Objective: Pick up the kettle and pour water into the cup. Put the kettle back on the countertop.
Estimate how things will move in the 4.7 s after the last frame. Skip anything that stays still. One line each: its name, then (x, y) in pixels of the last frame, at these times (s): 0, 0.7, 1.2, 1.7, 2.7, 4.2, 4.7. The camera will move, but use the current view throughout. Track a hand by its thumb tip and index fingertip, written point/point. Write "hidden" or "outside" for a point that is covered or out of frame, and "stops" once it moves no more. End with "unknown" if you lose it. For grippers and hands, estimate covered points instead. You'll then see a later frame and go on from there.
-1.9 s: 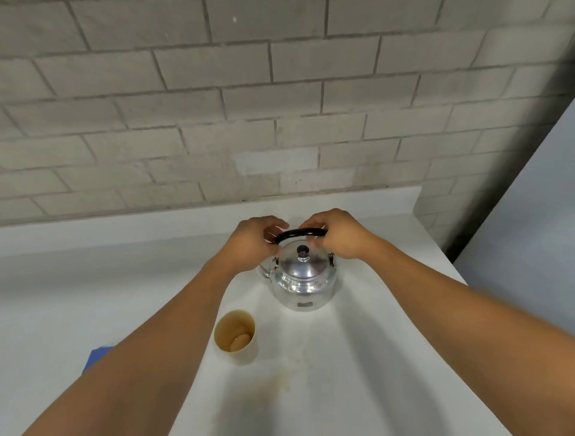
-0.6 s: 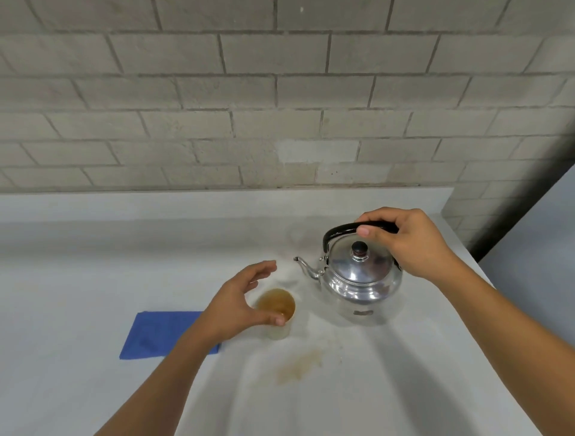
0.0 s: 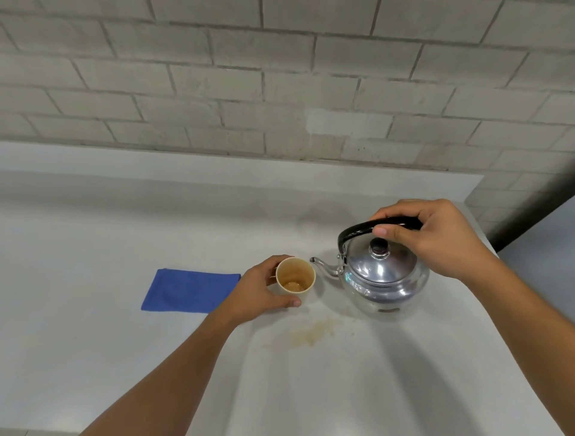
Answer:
silver kettle with black handle: (384, 273) (390, 270) (394, 267) (395, 269) (399, 265) (366, 240) (358, 241)
left hand: (300, 304)/(294, 260) (301, 302)/(294, 261) (301, 302)/(294, 261) (301, 302)/(294, 261) (302, 304)/(295, 262) (352, 216)/(354, 195) (346, 212)/(351, 200)
right hand: (376, 229)/(372, 223) (360, 238)/(357, 231) (357, 237)/(353, 232) (351, 238)/(350, 233) (347, 234)/(347, 230) (380, 192)/(381, 189) (377, 198)/(377, 195)

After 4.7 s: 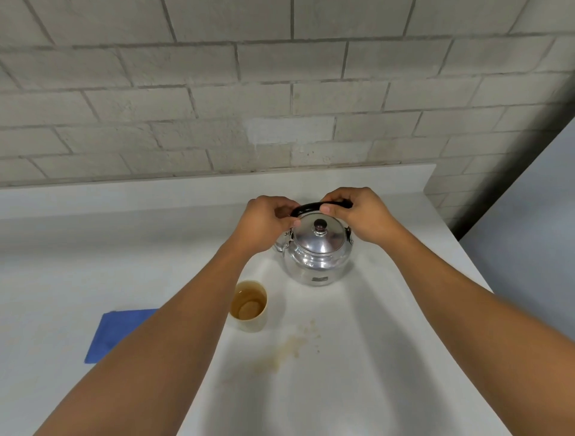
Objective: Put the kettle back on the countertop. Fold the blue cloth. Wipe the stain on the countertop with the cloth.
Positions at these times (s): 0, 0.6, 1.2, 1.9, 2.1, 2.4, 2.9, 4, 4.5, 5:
blue cloth: (121, 331) (121, 331) (121, 331) (134, 337) (131, 338) (121, 340) (137, 377) outside (342, 393) (299, 391)
left hand: (295, 224)/(299, 212) (295, 228)/(298, 211) (173, 283)/(179, 260) (114, 328)/(128, 315) (113, 332)/(114, 331) (106, 334)/(104, 335) (116, 352)/(126, 348) (214, 403)/(220, 376) (191, 418)/(181, 364) (199, 431)/(182, 364)
right hand: (321, 207)/(321, 205) (320, 210)/(320, 205) (214, 258)/(213, 250) (173, 322)/(180, 307) (176, 325)/(184, 316) (173, 322)/(178, 315) (191, 355)/(194, 342) (313, 398)/(323, 391) (343, 388)/(363, 351) (300, 401)/(292, 362)

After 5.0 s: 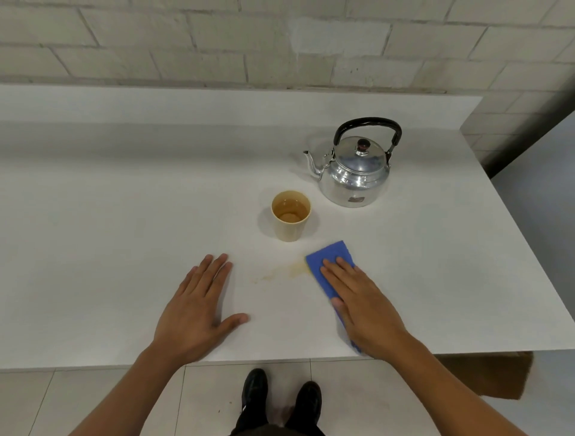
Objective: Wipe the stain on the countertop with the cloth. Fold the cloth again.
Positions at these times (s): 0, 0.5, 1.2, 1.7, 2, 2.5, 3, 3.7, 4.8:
blue cloth: (339, 283) (327, 265) (298, 279) (309, 292) (257, 286) (302, 295) (316, 295) (320, 300) (182, 244)
left hand: (245, 311)/(226, 260) (247, 314)/(226, 260) (242, 320)/(222, 263) (241, 321)/(222, 263) (242, 322)/(220, 262) (241, 322)/(220, 261) (271, 270)/(272, 255) (286, 276)/(284, 267) (147, 230)/(138, 220)
right hand: (335, 295)/(327, 266) (317, 275)/(319, 247) (291, 296)/(288, 265) (310, 304)/(299, 276) (252, 301)/(246, 269) (307, 306)/(286, 285) (354, 277)/(351, 262) (348, 299)/(351, 299) (225, 236)/(229, 225)

